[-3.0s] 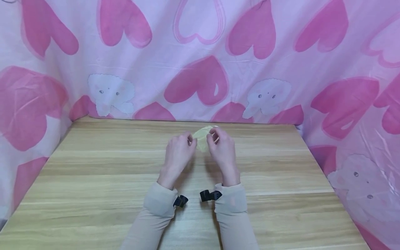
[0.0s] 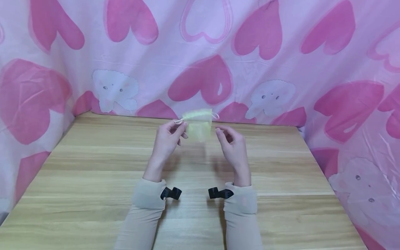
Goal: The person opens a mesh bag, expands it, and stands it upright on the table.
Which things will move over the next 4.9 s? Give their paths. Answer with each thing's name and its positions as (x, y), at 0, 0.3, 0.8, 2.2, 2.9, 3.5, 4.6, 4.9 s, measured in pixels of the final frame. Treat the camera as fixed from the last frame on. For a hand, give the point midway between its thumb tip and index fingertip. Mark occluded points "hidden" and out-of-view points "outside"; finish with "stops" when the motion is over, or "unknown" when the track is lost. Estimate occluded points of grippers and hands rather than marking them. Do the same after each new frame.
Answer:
small yellow mesh drawstring bag: (198, 125) (203, 129) (203, 130) (209, 142) (204, 142) (203, 145) (202, 149) (201, 149)
left hand: (188, 124) (193, 127) (194, 130) (200, 143) (198, 140) (198, 144) stops
right hand: (217, 130) (215, 128) (214, 130) (219, 139) (213, 137) (209, 137) (206, 143) (206, 146)

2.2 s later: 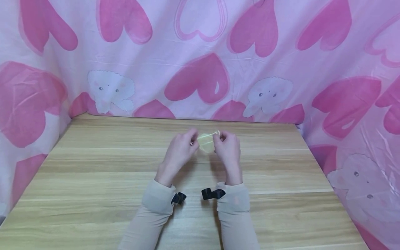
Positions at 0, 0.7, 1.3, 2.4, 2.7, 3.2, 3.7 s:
small yellow mesh drawstring bag: (206, 142) (201, 141) (200, 145) (199, 148) (198, 149) (197, 153) (197, 153)
right hand: (216, 138) (210, 137) (206, 137) (204, 143) (204, 145) (204, 145) (205, 140)

